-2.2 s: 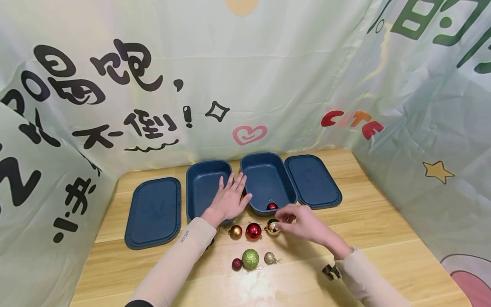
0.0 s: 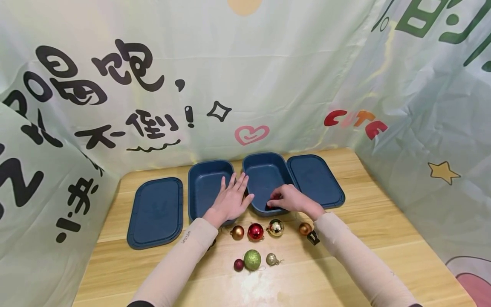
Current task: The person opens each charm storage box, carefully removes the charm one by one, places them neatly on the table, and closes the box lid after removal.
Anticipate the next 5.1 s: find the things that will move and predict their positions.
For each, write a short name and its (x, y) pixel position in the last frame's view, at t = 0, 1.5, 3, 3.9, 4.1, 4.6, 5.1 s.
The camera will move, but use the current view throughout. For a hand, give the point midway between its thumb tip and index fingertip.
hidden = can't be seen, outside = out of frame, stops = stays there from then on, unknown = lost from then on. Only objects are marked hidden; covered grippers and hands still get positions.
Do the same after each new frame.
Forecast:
small red ball ornament: hidden (272, 199) (290, 207) (298, 236) (300, 244) (302, 250) (302, 252)
right hand: (273, 205) (275, 201) (294, 211) (303, 240) (303, 248) (305, 254) (306, 257)

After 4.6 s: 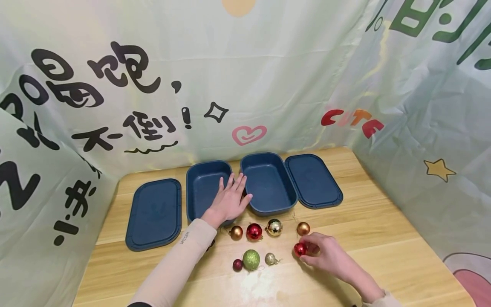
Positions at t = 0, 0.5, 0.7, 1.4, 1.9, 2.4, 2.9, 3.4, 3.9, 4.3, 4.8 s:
right hand: (303, 253) (304, 256) (303, 257) (303, 257) (304, 253) (302, 221) (282, 201) (255, 183) (239, 179) (237, 180) (236, 183)

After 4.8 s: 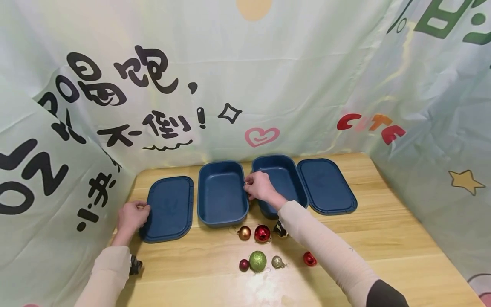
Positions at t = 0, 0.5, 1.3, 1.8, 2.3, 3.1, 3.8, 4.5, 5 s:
blue plastic box lid: (168, 209) (168, 209) (168, 206) (167, 203) (172, 199) (180, 190) (187, 188) (189, 189) (194, 189)
left hand: (150, 207) (146, 212) (144, 210) (145, 200) (157, 189) (172, 176) (184, 174) (191, 174) (199, 175)
right hand: (247, 184) (248, 184) (248, 185) (247, 185) (248, 184) (247, 184) (224, 165) (191, 162) (198, 166)

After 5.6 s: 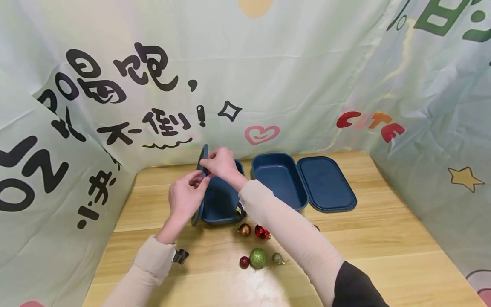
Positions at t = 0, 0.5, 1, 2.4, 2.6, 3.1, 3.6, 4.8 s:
blue plastic box lid: (201, 182) (207, 188) (209, 191) (223, 191) stops
left hand: (210, 175) (202, 181) (192, 193) (203, 190) (204, 191) (204, 189) (204, 188) (249, 176)
right hand: (209, 165) (219, 167) (228, 170) (244, 181) (247, 181) (247, 179) (246, 179) (301, 165)

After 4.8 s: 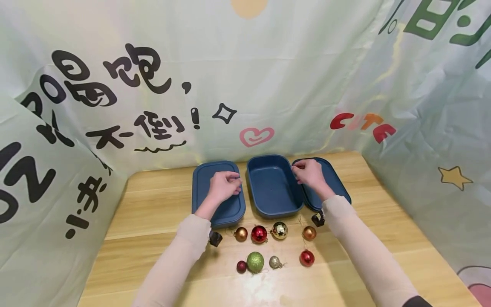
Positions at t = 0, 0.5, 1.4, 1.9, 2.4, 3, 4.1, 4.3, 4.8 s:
blue plastic box lid: (324, 184) (324, 184) (321, 185) (319, 182) (318, 176) (319, 170) (304, 169) (301, 170) (292, 162)
left hand: (245, 178) (254, 179) (257, 182) (257, 188) (257, 183) (256, 183) (264, 171) (278, 162) (289, 153)
right hand: (296, 167) (322, 172) (350, 183) (347, 183) (345, 169) (339, 159) (314, 159) (309, 161) (298, 167)

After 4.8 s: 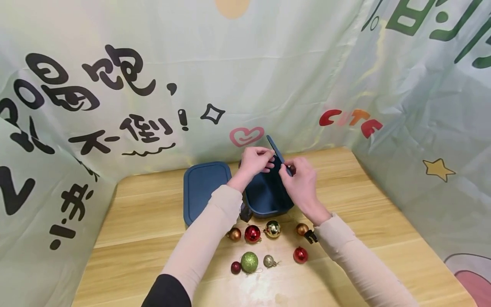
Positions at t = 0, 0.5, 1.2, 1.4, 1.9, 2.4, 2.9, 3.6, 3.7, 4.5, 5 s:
blue plastic box lid: (282, 160) (277, 162) (275, 174) (277, 177) (275, 180) (274, 181) (272, 182) (268, 183) stops
left hand: (279, 152) (275, 154) (269, 160) (266, 162) (259, 168) (256, 171) (252, 172) (247, 178) stops
right hand: (288, 166) (282, 169) (283, 169) (288, 169) (298, 171) (299, 179) (297, 180) (294, 178) stops

